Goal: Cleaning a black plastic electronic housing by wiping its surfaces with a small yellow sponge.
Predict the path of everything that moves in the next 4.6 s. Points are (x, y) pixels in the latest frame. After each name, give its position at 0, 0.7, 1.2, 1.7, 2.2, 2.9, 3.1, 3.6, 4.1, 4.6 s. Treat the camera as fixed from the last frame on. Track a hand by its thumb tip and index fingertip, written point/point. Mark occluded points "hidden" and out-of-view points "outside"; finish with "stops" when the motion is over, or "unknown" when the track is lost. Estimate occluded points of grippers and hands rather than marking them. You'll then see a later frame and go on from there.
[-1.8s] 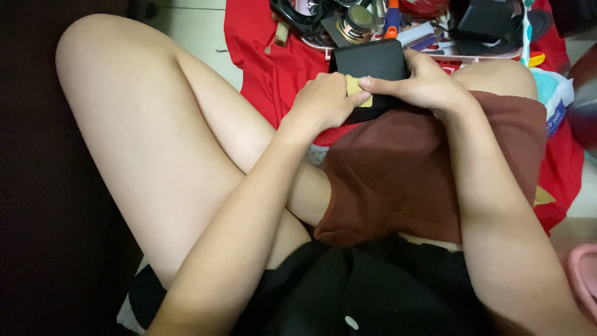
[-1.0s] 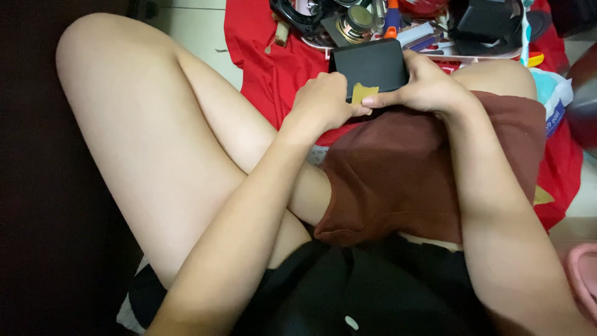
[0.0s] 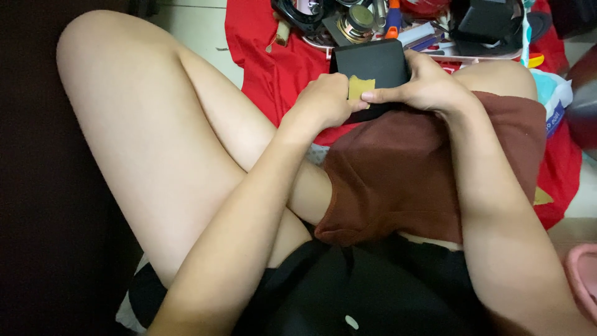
small yellow sponge: (361, 91) (359, 80) (360, 88) (362, 93) (363, 86) (366, 95) (362, 101) (367, 96) (368, 86) (367, 108)
left hand: (361, 107)/(346, 101) (370, 88)/(339, 102) (370, 101)/(337, 98) (364, 107)/(337, 102) (369, 96)/(338, 104) (372, 106)/(339, 99) (365, 114)/(337, 100) (367, 102)/(336, 102) (372, 79)/(336, 108) (368, 78)/(340, 104)
right hand: (372, 99)/(379, 68) (372, 83)/(382, 70) (371, 92)/(377, 70) (374, 99)/(380, 65) (370, 86)/(382, 69) (374, 94)/(380, 69) (373, 103)/(378, 69) (374, 97)/(381, 69) (377, 83)/(382, 69) (372, 104)/(378, 69)

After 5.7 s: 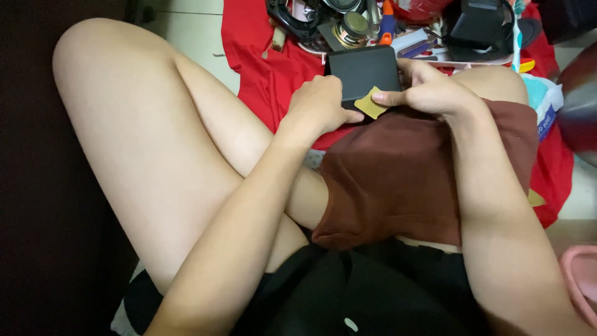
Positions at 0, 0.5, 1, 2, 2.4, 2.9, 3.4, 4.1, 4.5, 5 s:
black plastic speaker housing: (364, 82) (359, 80) (360, 78) (361, 81) (355, 81) stops
small yellow sponge: (372, 103) (360, 85) (350, 82) (358, 69) (354, 71) (349, 71) (350, 71) (348, 77) (345, 83) (357, 68)
left hand: (355, 120)/(332, 103) (360, 117)/(333, 92) (360, 117)/(332, 91) (357, 119)/(333, 93) (351, 120)/(329, 92) (357, 119)/(328, 90) (360, 119)/(330, 89) (359, 122)/(328, 88) stops
right hand: (377, 100)/(373, 75) (358, 80)/(371, 73) (347, 79)/(367, 71) (359, 67)/(369, 71) (356, 71)/(365, 74) (351, 67)/(360, 73) (351, 66)/(360, 75) (348, 75)/(359, 78) (344, 81)/(354, 79) (358, 64)/(360, 77)

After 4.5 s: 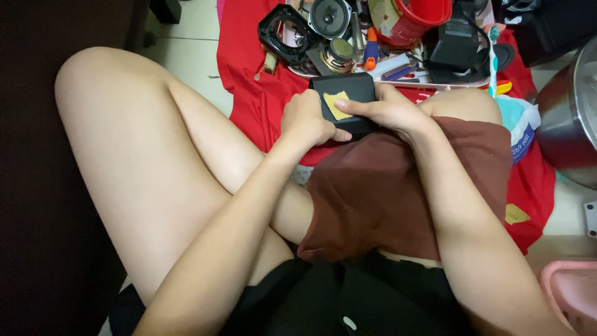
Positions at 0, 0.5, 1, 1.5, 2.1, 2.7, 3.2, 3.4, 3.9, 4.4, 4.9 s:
small yellow sponge: (338, 105) (349, 92) (349, 107) (348, 96) (350, 97) (358, 106) (351, 104) (355, 96) (354, 86) (333, 92) (342, 98)
right hand: (336, 104)/(347, 102) (350, 89)/(353, 100) (347, 101)/(352, 103) (349, 92)/(352, 99) (349, 91)/(354, 99) (359, 100)/(360, 99) (348, 98)/(355, 99) (354, 90)/(356, 98) (354, 78)/(354, 97) (333, 96)/(353, 100) (343, 100)/(351, 102)

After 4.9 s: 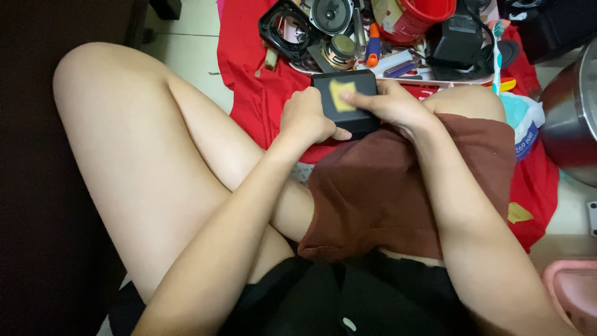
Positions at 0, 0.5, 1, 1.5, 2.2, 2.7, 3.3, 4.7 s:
black plastic speaker housing: (346, 103) (335, 120) (328, 124) (317, 121) (316, 120) (316, 119) (318, 121) (324, 119)
small yellow sponge: (342, 95) (345, 94) (336, 101) hidden hidden hidden hidden (331, 100)
left hand: (347, 141)/(320, 108) (321, 153)/(306, 143) (315, 149)/(301, 128) (301, 107)/(270, 85) (301, 117)/(292, 103) (299, 112)/(287, 102) (299, 111)/(294, 101) (312, 105)/(296, 98)
right hand: (343, 97)/(351, 100) (345, 89)/(346, 108) (339, 97)/(341, 120) (314, 109)/(319, 121) (309, 120)/(311, 128) (317, 124)/(317, 130) (314, 128)/(314, 133) (323, 108)/(326, 112)

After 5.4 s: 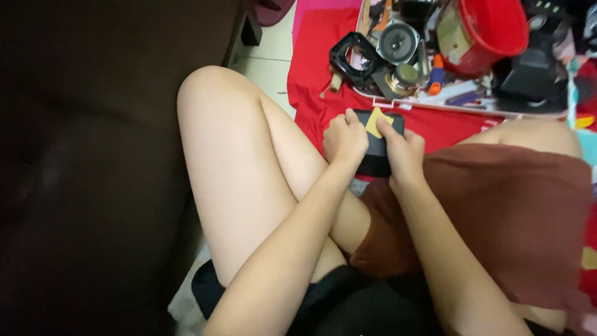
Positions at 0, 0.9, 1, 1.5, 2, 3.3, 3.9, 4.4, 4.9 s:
black plastic speaker housing: (375, 142) (381, 146) (380, 145) (386, 142) (390, 141) (358, 127) (361, 133) stops
small yellow sponge: (378, 122) (380, 128) (379, 126) (380, 137) (384, 137) (360, 112) (374, 129) (379, 127) (391, 126)
left hand: (348, 111)/(349, 122) (358, 119)/(351, 131) (357, 120)/(349, 131) (362, 118)/(355, 129) (365, 119)/(357, 130) (391, 143)/(363, 120) (410, 165)/(377, 137) (405, 160)/(385, 130) (420, 160)/(397, 138)
right hand: (380, 119)/(385, 131) (382, 127)/(382, 141) (381, 127)/(381, 139) (383, 135)/(388, 142) (387, 142)/(386, 141) (343, 134)/(354, 131) (388, 114)/(374, 123) (388, 114)/(374, 125) (380, 110)/(373, 126)

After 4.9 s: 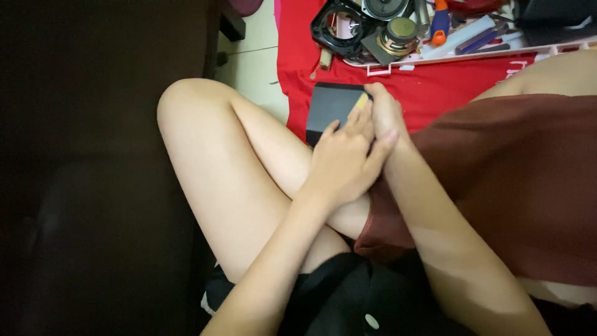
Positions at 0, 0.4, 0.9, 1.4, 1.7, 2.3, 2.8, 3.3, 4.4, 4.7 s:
black plastic speaker housing: (340, 114) (336, 113) (336, 113) (342, 113) (365, 112) (380, 115) (382, 117) (385, 118) (362, 116) (362, 116)
small yellow sponge: (361, 105) (340, 113) (363, 116) (367, 115) (386, 85) (368, 139) (361, 130) (367, 100) (401, 71) (403, 68)
left hand: (397, 138)/(377, 112) (375, 130)/(355, 113) (387, 165)/(383, 121) (337, 150)/(354, 79) (355, 135)/(356, 70) (355, 137)/(359, 74) (351, 163)/(360, 82) (348, 155)/(366, 82) (297, 84)/(308, 97) (298, 91)/(283, 70)
right hand: (358, 80)/(365, 96) (342, 102)/(373, 80) (378, 112)/(377, 107) (376, 110)/(376, 106) (396, 80)/(399, 74) (376, 131)/(376, 130) (368, 129)/(370, 119) (375, 94)/(379, 81) (400, 74)/(406, 57) (404, 61)/(402, 53)

